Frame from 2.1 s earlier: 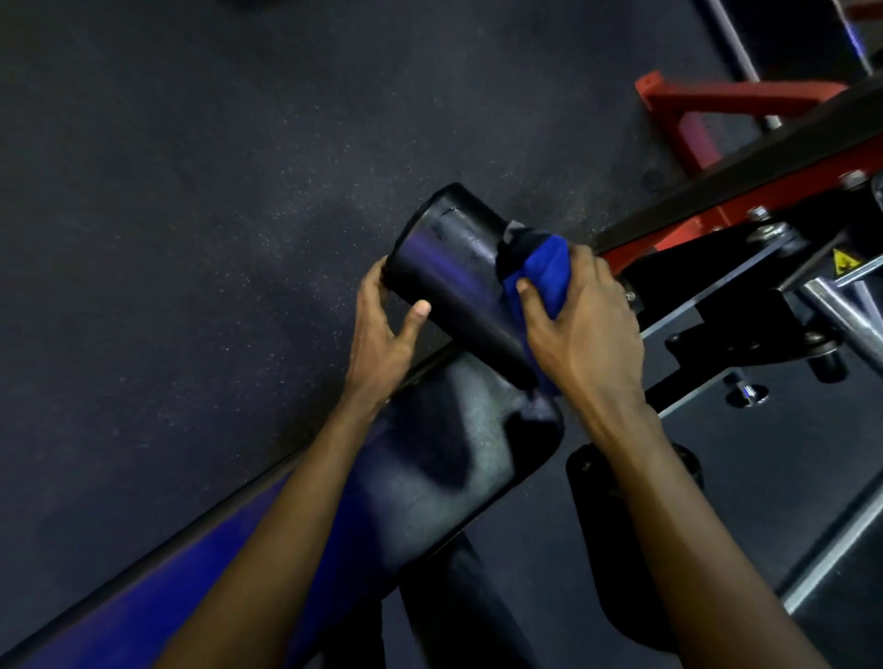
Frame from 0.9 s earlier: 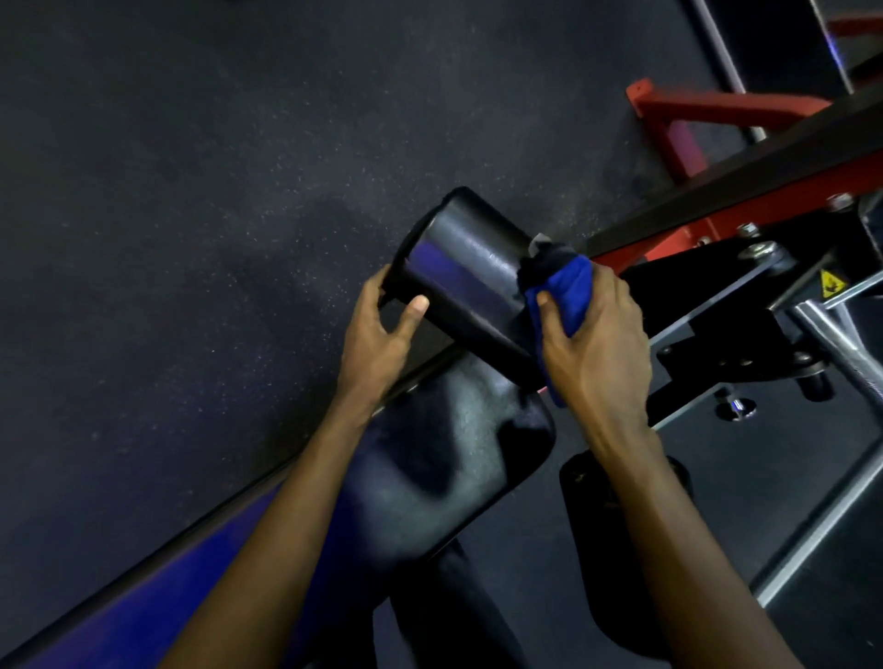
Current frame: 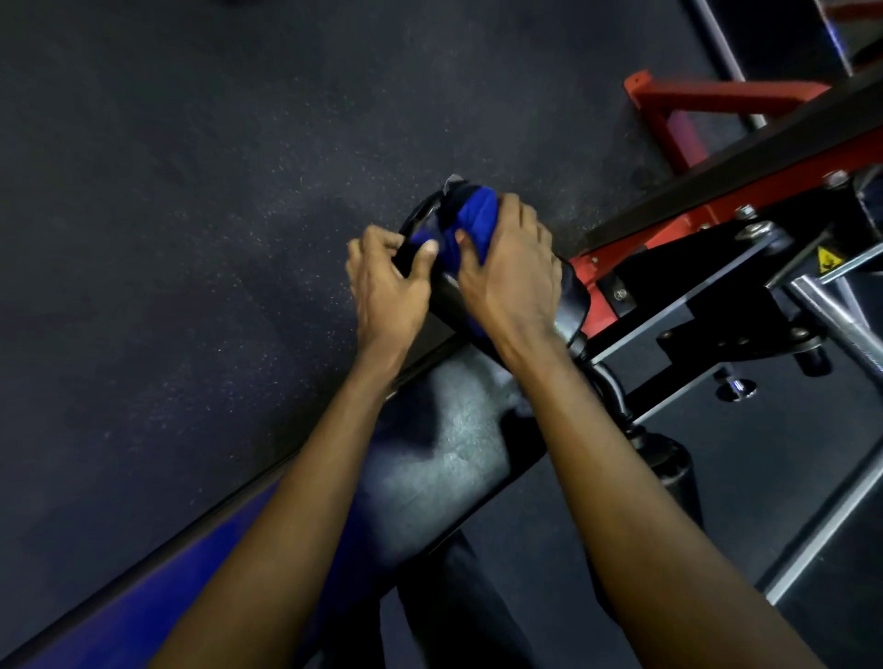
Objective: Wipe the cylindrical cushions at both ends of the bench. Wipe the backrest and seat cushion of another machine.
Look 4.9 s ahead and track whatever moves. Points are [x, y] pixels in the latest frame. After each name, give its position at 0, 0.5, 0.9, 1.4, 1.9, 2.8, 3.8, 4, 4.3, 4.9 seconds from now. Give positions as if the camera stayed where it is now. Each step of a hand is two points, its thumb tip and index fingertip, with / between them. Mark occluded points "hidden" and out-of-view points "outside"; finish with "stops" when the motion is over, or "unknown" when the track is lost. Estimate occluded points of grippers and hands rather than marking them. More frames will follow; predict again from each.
blue and black cleaning cloth: [470, 221] [467, 225] [540, 277] [526, 273] [458, 238] [510, 282] [540, 280] [578, 314] [697, 460] hidden
left hand: [428, 251]/[402, 245] [425, 298]/[394, 274] [416, 281]/[379, 261] [421, 281]/[397, 275] [416, 283]/[396, 272] [409, 296]/[396, 269] [337, 293]/[327, 220] [217, 302]/[207, 210] unknown
right hand: [461, 233]/[493, 209] [457, 239]/[489, 207] [523, 278]/[559, 268] [515, 277]/[550, 257] [452, 254]/[487, 220] [499, 301]/[532, 259] [527, 301]/[551, 278] [559, 316]/[589, 295] [699, 443]/[724, 371] unknown

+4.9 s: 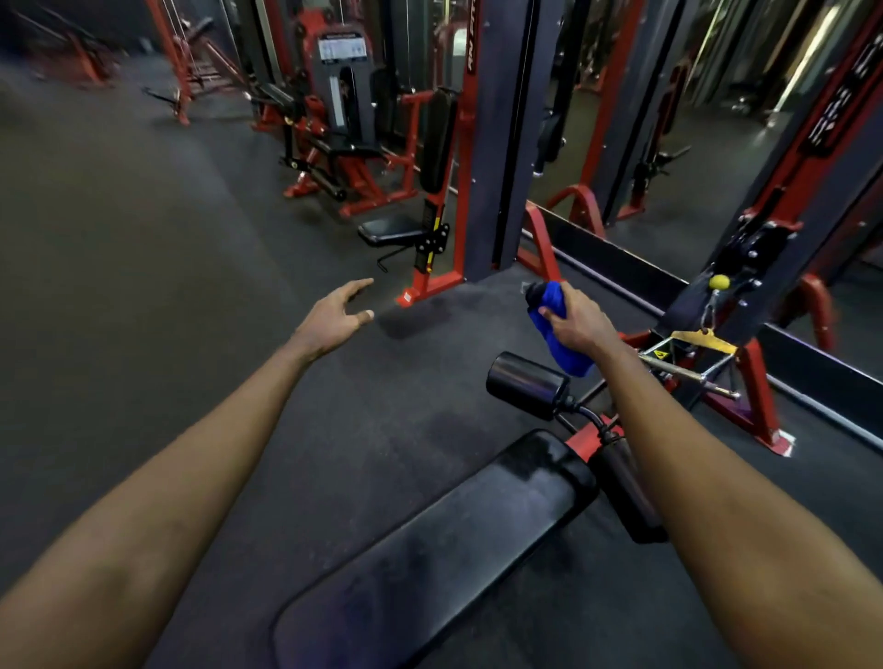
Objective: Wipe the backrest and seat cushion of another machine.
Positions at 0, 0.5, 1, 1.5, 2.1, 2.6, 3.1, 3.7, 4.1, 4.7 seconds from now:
blue and black cleaning cloth: [555, 324] [426, 324] [358, 271] [286, 192] [326, 126] [351, 112] [389, 99] [424, 106] [441, 90] [444, 96]
left hand: [366, 316]/[367, 282] [218, 308]/[229, 268] [170, 260]/[179, 225] [151, 173]/[161, 147] [237, 113]/[243, 93] [284, 103]/[291, 87] [339, 100]/[347, 88] [396, 97]/[406, 89] [425, 96]/[435, 87] [435, 88]/[442, 85]
right hand: [540, 309]/[549, 303] [408, 307]/[426, 292] [339, 252]/[356, 248] [275, 180]/[291, 176] [319, 115]/[329, 114] [344, 102]/[356, 100] [386, 94]/[394, 94] [423, 99]/[429, 100] [439, 87]/[448, 85] [443, 92]/[451, 93]

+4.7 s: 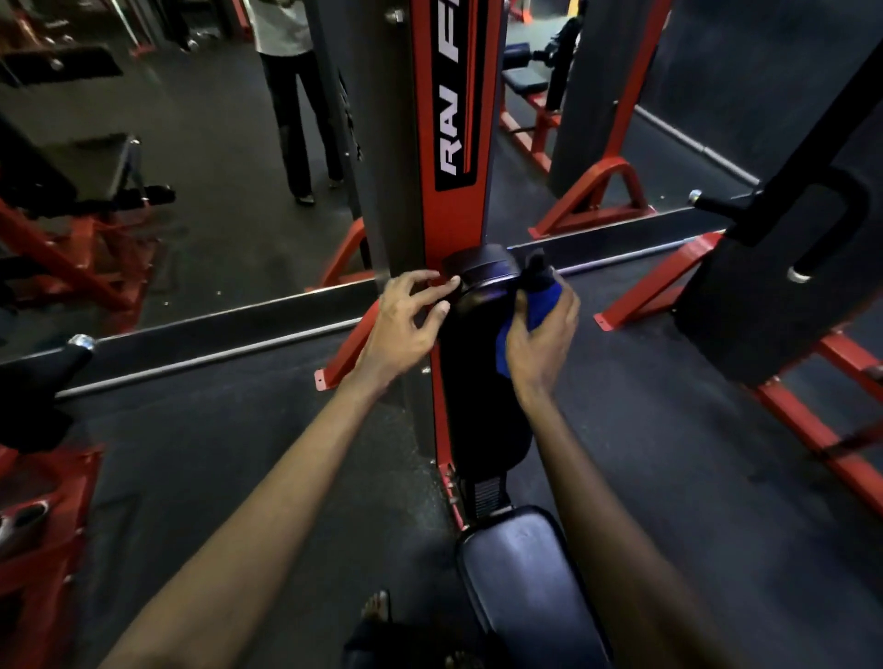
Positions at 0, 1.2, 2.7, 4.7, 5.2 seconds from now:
blue and black cleaning cloth: [533, 303] [431, 371] [442, 380] [464, 457] [470, 371]
left hand: [443, 303]/[454, 277] [459, 283]/[480, 265] [457, 304]/[493, 272] [467, 311]/[489, 270] [449, 289]/[474, 262]
right hand: [522, 296]/[549, 280] [435, 372]/[449, 342] [462, 379]/[475, 397] [487, 452]/[489, 454] [477, 362]/[508, 363]

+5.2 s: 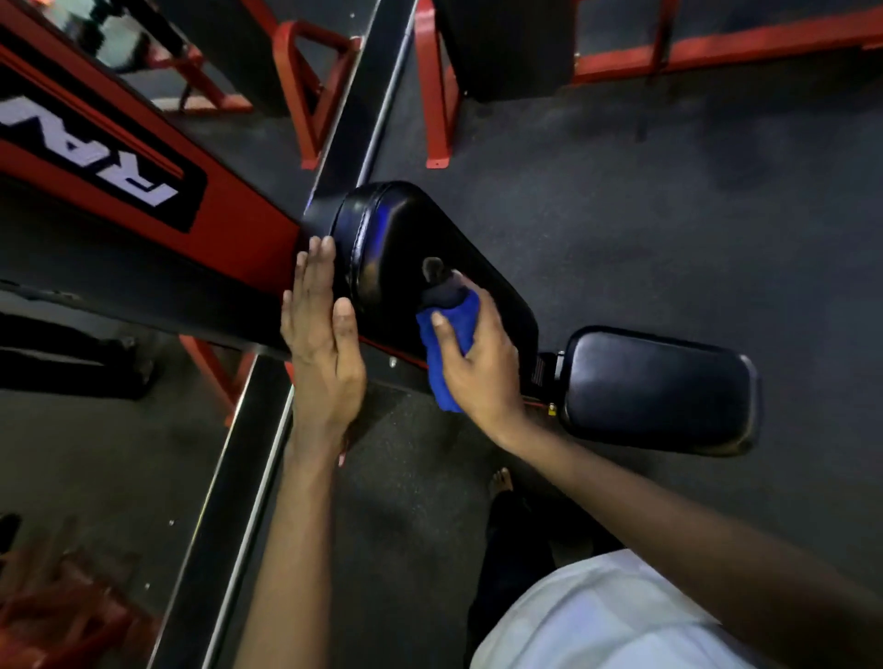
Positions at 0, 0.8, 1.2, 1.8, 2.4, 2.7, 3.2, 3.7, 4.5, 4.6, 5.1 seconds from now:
blue and black cleaning cloth: [446, 331] [394, 259] [419, 241] [455, 241] [493, 280] [484, 280] [513, 318] [451, 350] [507, 299] [517, 294] [527, 312]
left hand: [338, 298]/[321, 246] [345, 292]/[325, 245] [363, 278]/[331, 232] [379, 262]/[328, 242] [418, 288]/[330, 296] [416, 286]/[326, 299] [413, 299]/[323, 301] [405, 317]/[322, 298] [425, 302]/[350, 328] [435, 299]/[362, 335] [426, 327]/[372, 366]
right hand: [442, 319]/[462, 284] [396, 275]/[393, 211] [407, 250]/[407, 194] [452, 248]/[439, 200] [487, 276]/[485, 250] [473, 270]/[480, 244] [506, 298]/[523, 294] [444, 365]/[459, 315] [501, 276]/[501, 277] [508, 264]/[504, 278] [525, 287]/[524, 290]

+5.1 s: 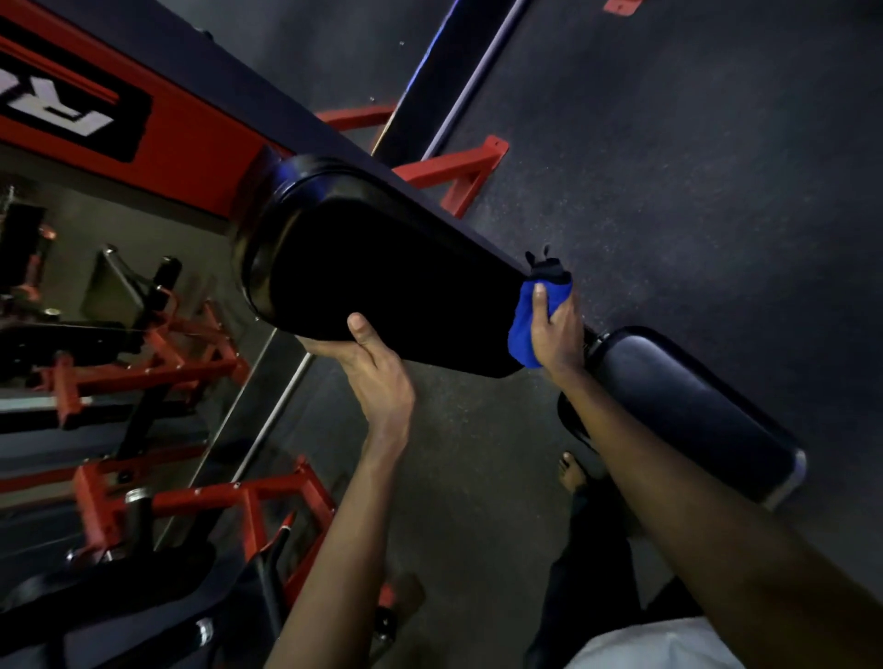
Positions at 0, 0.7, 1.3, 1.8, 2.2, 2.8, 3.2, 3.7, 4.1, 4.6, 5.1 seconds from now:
blue and black cleaning cloth: [535, 309] [510, 344] [453, 359] [481, 372] [503, 353] [560, 331] [507, 384] [487, 359] [457, 349] [441, 302] [405, 285]
left hand: [357, 321]/[302, 335] [358, 318]/[296, 311] [342, 333]/[254, 279] [352, 348]/[303, 303] [399, 350]/[339, 317] [419, 352]/[395, 331] [420, 350]/[403, 334] [390, 347]/[365, 319] [375, 348]/[355, 322] [375, 350]/[344, 321] [452, 396]/[382, 361]
right hand: [539, 283]/[550, 279] [528, 324]/[536, 333] [480, 360]/[458, 357] [498, 357]/[489, 353] [520, 331]/[556, 331] [557, 304]/[556, 319] [530, 372]/[512, 373] [488, 340]/[516, 337] [451, 334]/[487, 301] [440, 311]/[435, 248] [426, 301]/[344, 280]

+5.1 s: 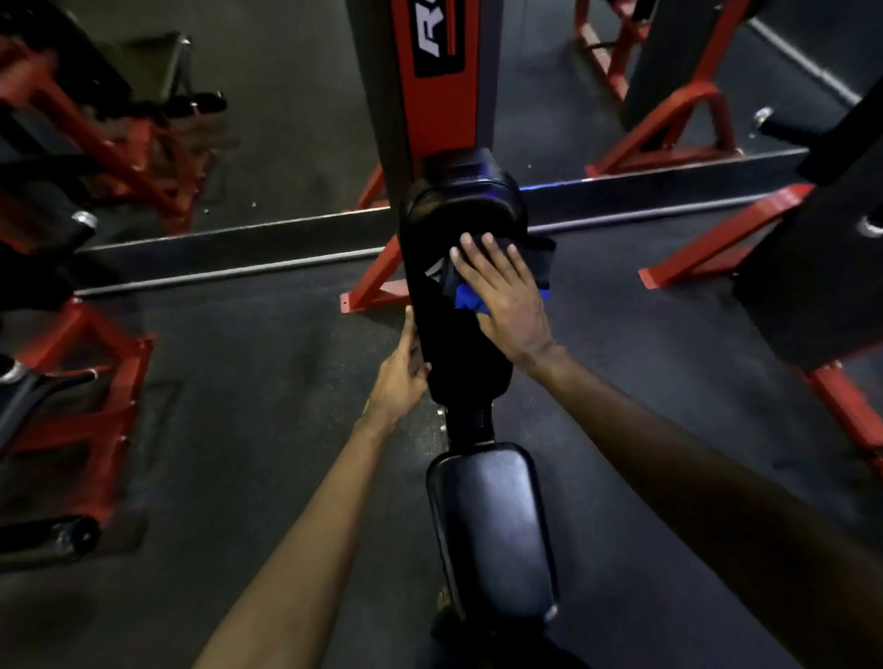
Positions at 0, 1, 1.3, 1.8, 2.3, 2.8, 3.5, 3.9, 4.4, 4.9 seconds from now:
blue and black cleaning cloth: [486, 281] [475, 317] [488, 374] [481, 406] [500, 497] [502, 485] [519, 496] [533, 510] [511, 473] [469, 466]
left hand: [427, 370]/[409, 310] [451, 409]/[416, 361] [444, 406]/[417, 370] [432, 486]/[414, 478] [463, 527]/[437, 512] [464, 525]/[438, 510] [466, 518]/[432, 511] [466, 515]/[433, 510] [467, 516]/[432, 513] [465, 533]/[430, 525]
right hand: [483, 302]/[462, 246] [485, 318]/[443, 300] [494, 373]/[458, 363] [489, 422]/[453, 411] [499, 510]/[487, 481] [495, 496]/[499, 463] [512, 495]/[516, 468] [527, 509]/[539, 485] [509, 478]/[512, 450] [465, 473]/[469, 449]

